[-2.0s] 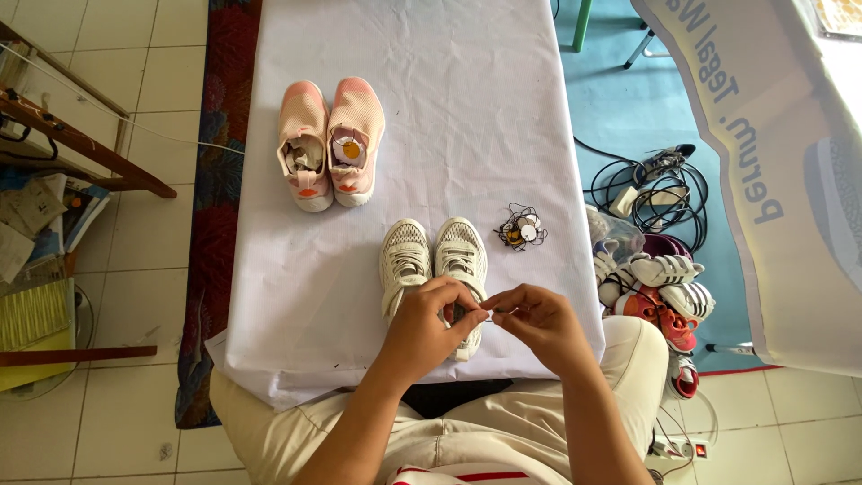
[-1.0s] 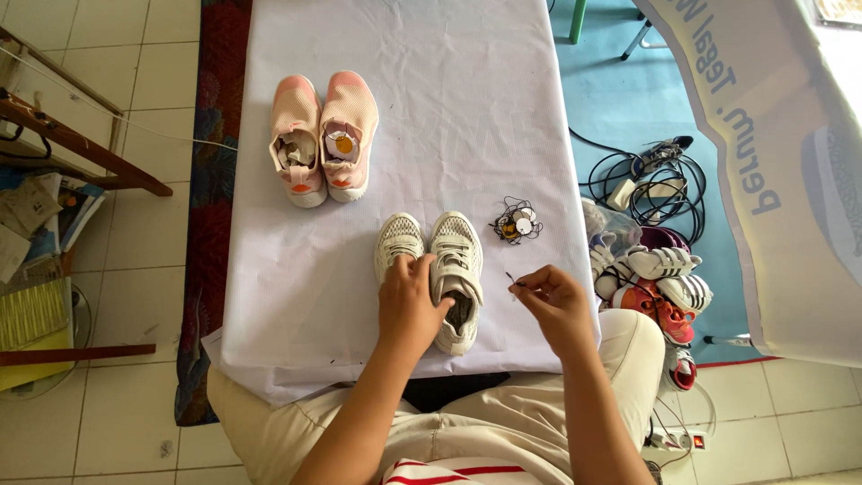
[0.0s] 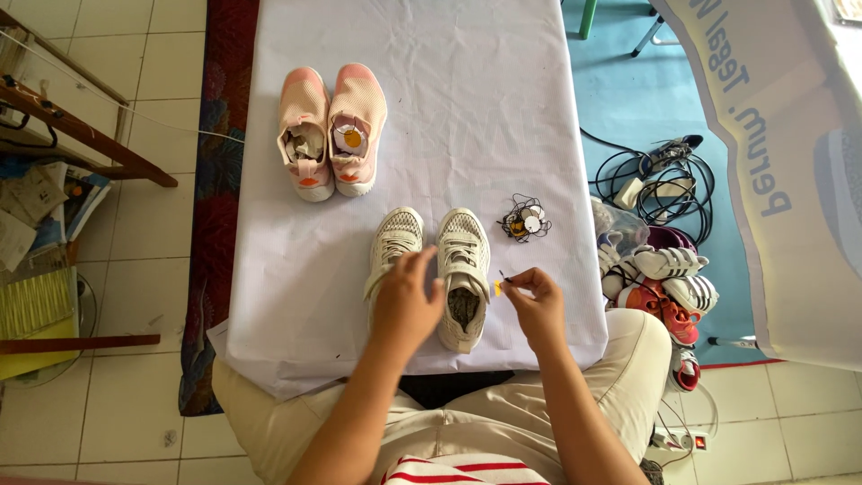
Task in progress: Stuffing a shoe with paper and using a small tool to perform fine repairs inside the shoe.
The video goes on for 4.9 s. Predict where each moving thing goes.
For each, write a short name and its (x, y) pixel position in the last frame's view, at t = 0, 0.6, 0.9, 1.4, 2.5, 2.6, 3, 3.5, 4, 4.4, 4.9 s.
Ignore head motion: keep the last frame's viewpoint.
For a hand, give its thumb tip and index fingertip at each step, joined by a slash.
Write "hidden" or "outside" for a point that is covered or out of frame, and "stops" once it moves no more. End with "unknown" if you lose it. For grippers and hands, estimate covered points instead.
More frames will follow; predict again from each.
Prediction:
white mesh sneaker with strap: (463, 278) (495, 289) (500, 297) (496, 287) (477, 276) stops
round yellow tag on black string: (497, 288) (547, 280) (574, 288) hidden (501, 299) (500, 299) (515, 290) (503, 297) (491, 315) (471, 313) (469, 314)
left hand: (436, 286)/(432, 250) (450, 291)/(468, 272) (484, 278)/(505, 278) (492, 257)/(510, 269) (504, 289)/(499, 283) (500, 290)/(496, 287) (444, 274)/(445, 275) (412, 267)/(412, 273) (448, 281)/(444, 284) (453, 275)/(451, 276) (458, 277)/(457, 274)
right hand: (503, 286)/(511, 283) (549, 277)/(557, 273) (569, 287)/(579, 281) (530, 300)/(537, 295) (501, 302)/(510, 297) (501, 301)/(513, 298) (529, 286)/(541, 287) (523, 294)/(534, 293) (500, 305)/(508, 303) (502, 294)/(508, 292) (498, 295)/(502, 289)

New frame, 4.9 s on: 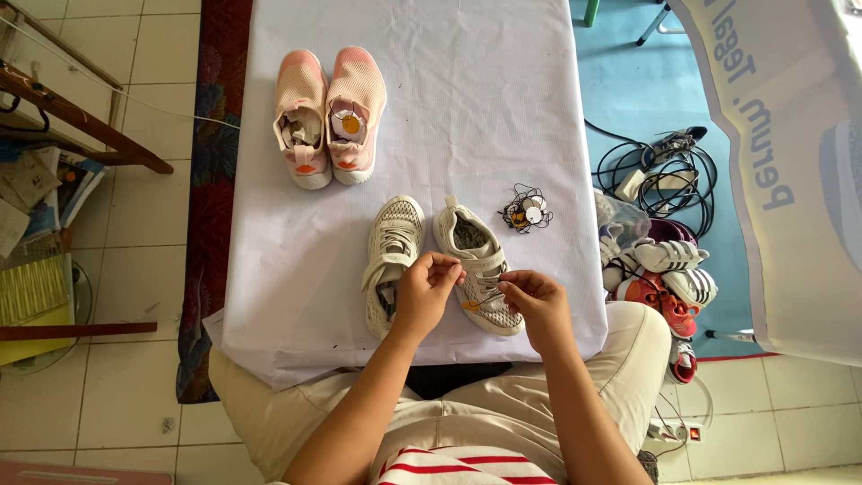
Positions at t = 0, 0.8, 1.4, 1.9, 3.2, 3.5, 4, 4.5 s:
left hand: (459, 267)/(458, 264) (461, 268)/(459, 268) (464, 279)/(463, 277) (463, 274)/(461, 273) (469, 271)/(462, 274) (480, 277)/(473, 279) (486, 279)/(480, 280) (479, 278)/(472, 280)
right hand: (500, 286)/(503, 279) (507, 289)/(509, 284) (502, 310)/(505, 305) (504, 284)/(506, 283) (506, 278)/(504, 277) (506, 279)/(505, 277) (494, 288)/(494, 285) (501, 283)/(500, 282)

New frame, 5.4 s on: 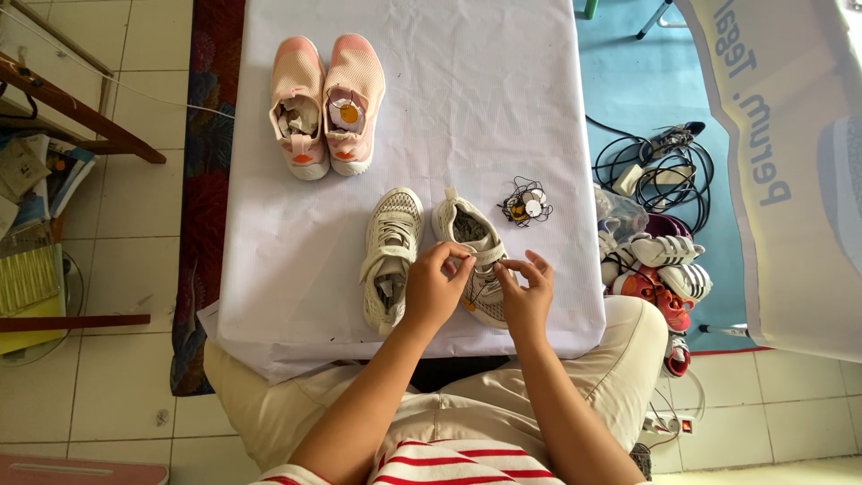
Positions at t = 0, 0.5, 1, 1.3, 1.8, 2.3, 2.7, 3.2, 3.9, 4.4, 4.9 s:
round yellow tag on black string: (469, 304) (462, 297) (459, 298) (458, 296) (456, 295) (458, 288) (459, 288) (460, 288) (472, 281) (473, 282) (474, 270)
left hand: (474, 260)/(467, 261) (480, 247)/(480, 248) (482, 255)/(486, 258) (481, 253)/(485, 263) (474, 250)/(478, 250) (474, 248)/(476, 245) (476, 249)/(478, 245) (473, 254)/(475, 250) (486, 263)/(487, 258) (492, 265)/(491, 261) (501, 260)/(501, 256)
right hand: (497, 267)/(501, 265) (491, 267)/(492, 263) (487, 269)/(487, 263) (486, 269)/(486, 263) (487, 275)/(487, 271) (500, 266)/(503, 255) (483, 257)/(485, 247) (492, 256)/(491, 251) (513, 258)/(507, 254) stops

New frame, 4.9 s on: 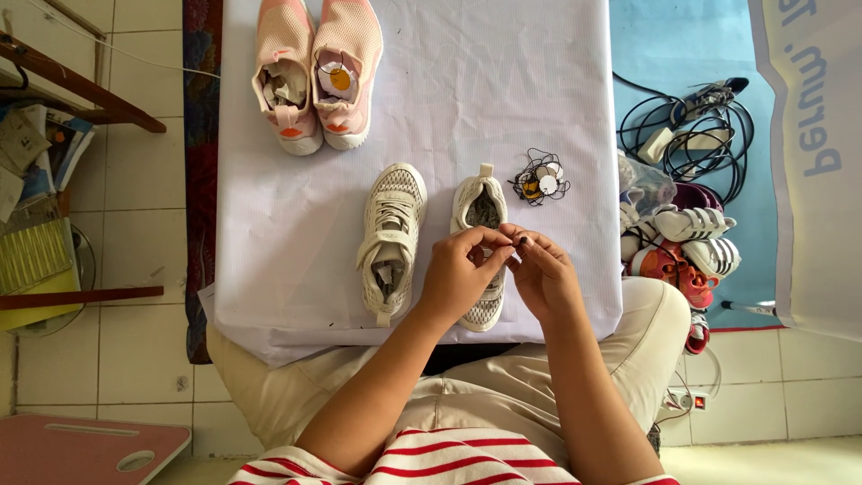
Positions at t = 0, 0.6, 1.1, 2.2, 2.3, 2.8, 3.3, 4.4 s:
round yellow tag on black string: (478, 259) (475, 273) (469, 276) (477, 264) (476, 264) (476, 265) (471, 277) (465, 277)
left hand: (507, 249)/(508, 245) (490, 241)/(493, 239) (477, 235)/(478, 234) (478, 239)/(480, 237) (479, 240)/(480, 237) (483, 241)/(482, 236) (476, 241)/(476, 237) (467, 253)/(468, 245)
right hand: (525, 241)/(517, 243) (512, 240)/(503, 243) (504, 243)/(506, 241) (502, 240)/(500, 227) (505, 239)/(504, 227) (506, 243)/(503, 231) (509, 240)/(505, 231) (495, 235)/(492, 226)

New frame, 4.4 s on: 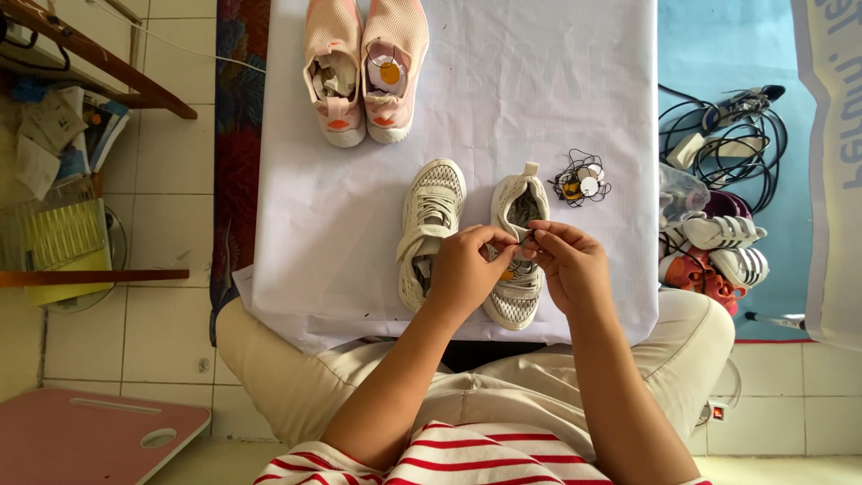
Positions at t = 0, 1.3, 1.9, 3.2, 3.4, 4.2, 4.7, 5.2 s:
left hand: (512, 251)/(514, 244) (522, 241)/(525, 234) (522, 237)/(522, 235) (521, 241)/(525, 232) (520, 244)/(524, 232) (525, 246)/(530, 232) stops

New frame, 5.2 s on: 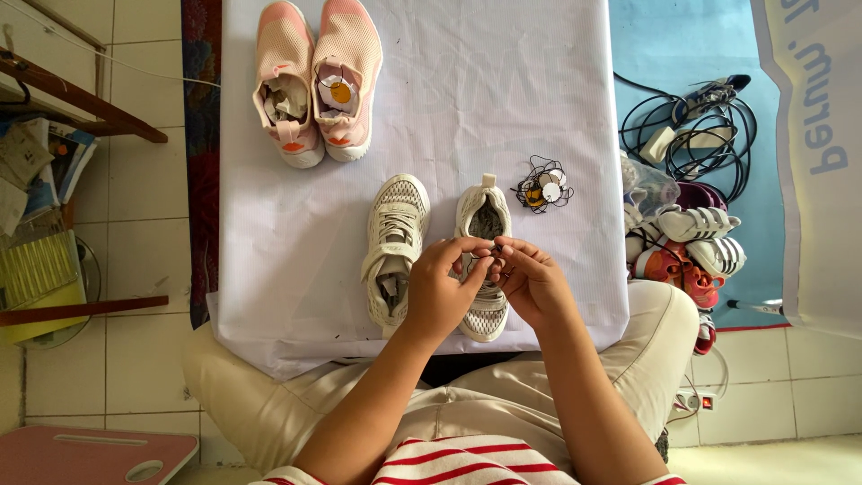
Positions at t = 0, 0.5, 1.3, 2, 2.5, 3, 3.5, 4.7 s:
left hand: (486, 258)/(487, 245) (484, 257)/(482, 231) (482, 258)/(484, 229) (481, 259)/(482, 227) (480, 261)/(483, 227) (478, 260)/(483, 226) (477, 260)/(484, 228) (480, 258)/(477, 257)

